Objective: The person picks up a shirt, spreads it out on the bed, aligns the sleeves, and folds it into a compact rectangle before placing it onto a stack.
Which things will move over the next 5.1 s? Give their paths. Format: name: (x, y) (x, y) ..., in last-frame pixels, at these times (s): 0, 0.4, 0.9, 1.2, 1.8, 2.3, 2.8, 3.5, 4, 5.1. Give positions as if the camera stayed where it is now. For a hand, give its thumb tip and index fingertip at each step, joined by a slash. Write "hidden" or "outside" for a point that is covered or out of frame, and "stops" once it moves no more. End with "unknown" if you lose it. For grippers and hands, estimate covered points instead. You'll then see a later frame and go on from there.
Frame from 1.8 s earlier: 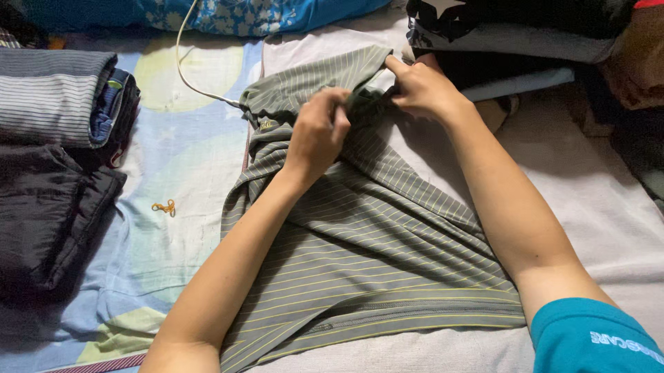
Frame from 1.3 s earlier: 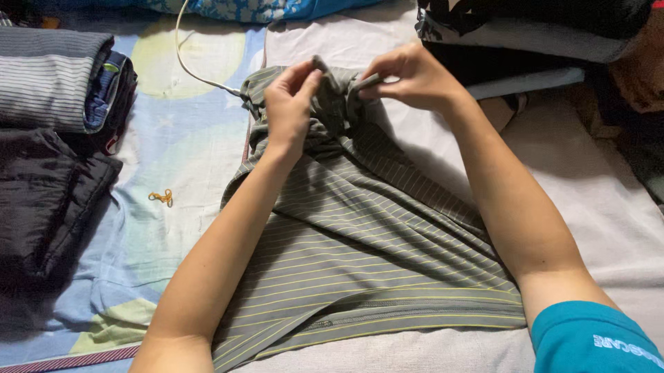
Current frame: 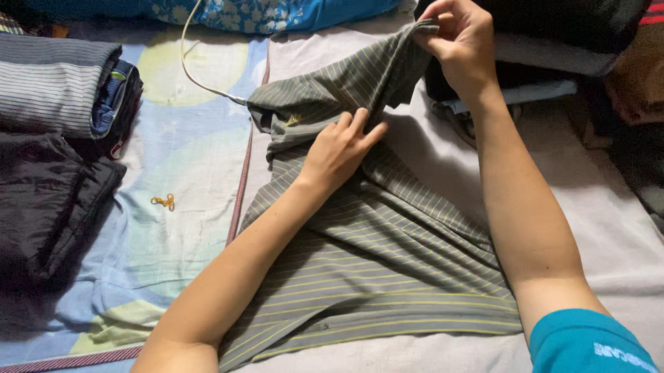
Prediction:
gray-green polo shirt with yellow stripes: (363, 223) (364, 213) (368, 109) (385, 172) (368, 181) (371, 177) (420, 167) (403, 196) (410, 182) (408, 173)
left hand: (356, 137)/(390, 114) (332, 162)/(361, 152) (192, 115)/(223, 110) (270, 174)/(299, 177) (346, 248)/(325, 237) (315, 193)/(301, 173) (310, 198)/(318, 187) (302, 178)/(288, 178) (288, 165)/(280, 163) (289, 186)/(279, 177)
right hand: (416, 31)/(422, 21) (470, 24)/(466, 15) (599, 62)/(594, 56) (540, 154)/(544, 141) (452, 181)/(453, 161) (481, 156)/(482, 143) (555, 132)/(556, 121) (398, 309)/(377, 280) (339, 218)/(330, 212) (324, 205)/(325, 207)

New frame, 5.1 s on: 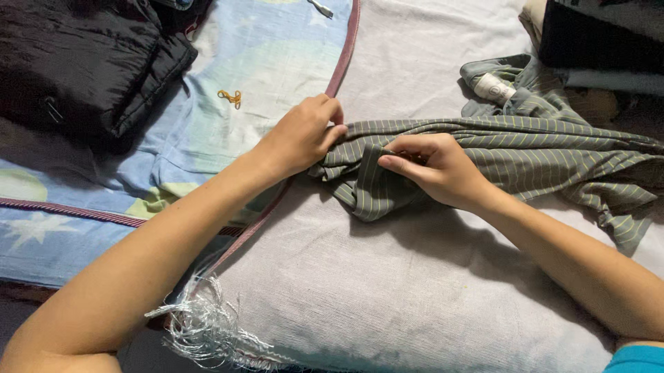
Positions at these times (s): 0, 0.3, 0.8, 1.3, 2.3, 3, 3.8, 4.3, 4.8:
gray-green polo shirt with yellow stripes: (493, 155) (496, 156) (492, 144) (492, 169) (461, 144) (436, 106) outside (385, 213) (416, 230)
left hand: (349, 132)/(340, 119) (350, 139)/(346, 133) (344, 117)/(350, 124) (347, 152)/(344, 143) (275, 96)/(277, 85) (230, 66)/(226, 56) unknown
right hand: (385, 164)/(383, 166) (383, 169)/(382, 158) (356, 141)/(357, 130) (453, 175)/(451, 158) (648, 137)/(654, 134) outside (579, 151)/(574, 137) (630, 343)/(589, 315) (543, 150)/(538, 162)

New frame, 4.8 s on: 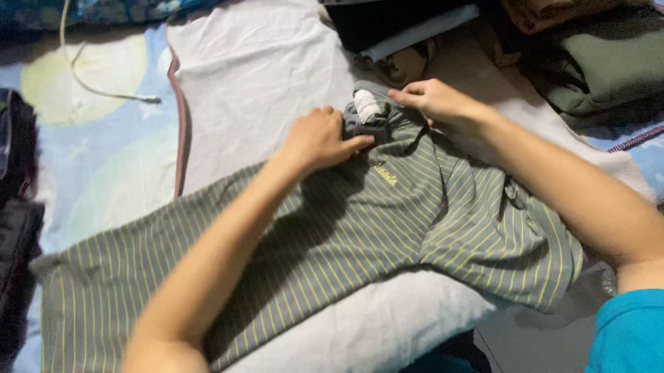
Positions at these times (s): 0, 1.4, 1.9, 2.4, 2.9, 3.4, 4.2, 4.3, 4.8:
gray-green polo shirt with yellow stripes: (332, 223) (344, 220) (347, 210) (332, 220) (354, 204) (352, 204) (333, 196) (328, 200) (298, 194)
left hand: (369, 141)/(332, 127) (355, 119)/(344, 121) (352, 98)/(353, 107) (400, 84)/(372, 89) (409, 83)/(396, 79) (401, 81)/(389, 78) (465, 235)/(479, 226) (472, 238)/(487, 232) (380, 167)/(374, 179)
right hand: (391, 101)/(397, 111) (447, 56)/(439, 48) (448, 67)/(448, 32) (456, 120)/(470, 137) (478, 177)/(490, 171) (578, 242)/(568, 221) (654, 208)/(604, 189) (652, 246)/(599, 197) (447, 91)/(446, 104)

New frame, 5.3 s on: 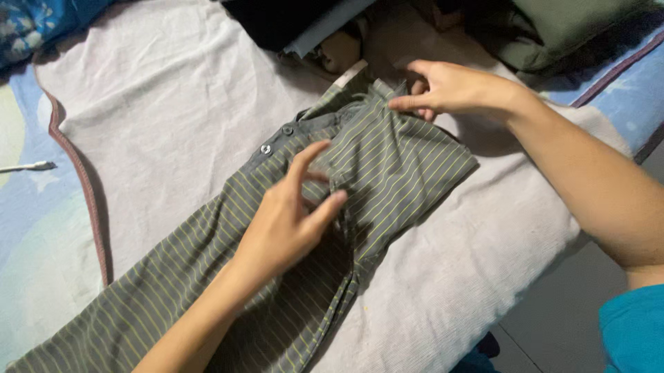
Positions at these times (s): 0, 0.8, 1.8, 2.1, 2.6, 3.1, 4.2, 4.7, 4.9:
gray-green polo shirt with yellow stripes: (249, 249) (244, 267) (233, 283) (225, 278) (213, 268) (184, 286) (180, 290) (242, 238) (269, 211)
left hand: (335, 202)/(317, 149) (321, 199)/(296, 143) (167, 252)/(155, 230) (14, 305)/(16, 309) outside outside outside outside outside
right hand: (395, 112)/(413, 99) (389, 101)/(400, 51) (398, 105)/(395, 66) (285, 129)/(296, 116) (278, 116)/(305, 98) (139, 270)/(129, 247) (54, 353)/(44, 340) (172, 223)/(177, 241) (281, 164)/(287, 184)

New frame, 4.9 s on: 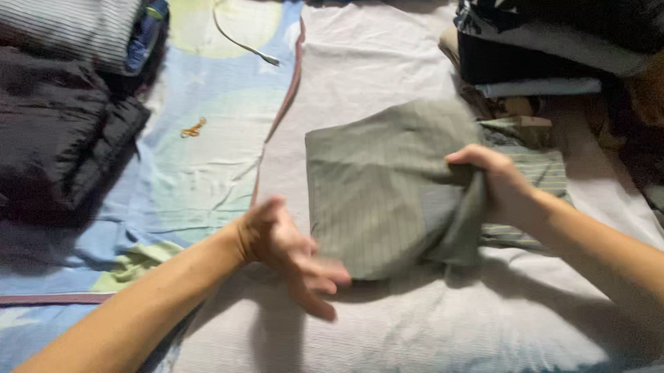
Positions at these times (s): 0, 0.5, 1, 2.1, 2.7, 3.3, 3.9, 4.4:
gray-green polo shirt with yellow stripes: (415, 186) (446, 183) (472, 181) (474, 178) (471, 186) (481, 183) (489, 180) (481, 175)
left hand: (338, 317)/(340, 316) (422, 199)/(444, 192) (453, 178)/(466, 152) (423, 238)/(446, 230) (407, 123)/(400, 112) (409, 118)/(405, 109) (416, 125)/(418, 101) (478, 251)/(475, 238)
right hand: (452, 157)/(437, 177) (515, 145)/(502, 156) (558, 133)/(541, 139) (608, 210)/(583, 162) (530, 112)/(536, 106) (539, 125)/(554, 97) (590, 128)/(596, 148) (580, 184)/(602, 197)

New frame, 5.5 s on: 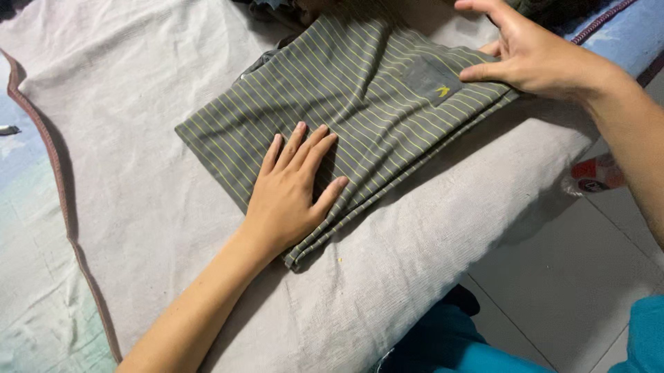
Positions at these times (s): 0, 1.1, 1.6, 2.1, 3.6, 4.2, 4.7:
gray-green polo shirt with yellow stripes: (342, 119) (334, 120) (335, 120) (339, 122) (331, 139) (325, 132) (309, 125)
left hand: (344, 181)/(330, 135) (353, 191)/(330, 138) (345, 189)/(352, 152) (252, 217)/(301, 172) (193, 136)/(193, 105) (278, 218)/(306, 182) (217, 199)/(246, 149)
right hand: (463, 71)/(456, 17) (496, 110)/(485, 92) (512, 113)/(511, 109) (356, 6)/outside (332, 62)/(322, 39) (304, 102)/(280, 60) (393, 122)/(355, 116)

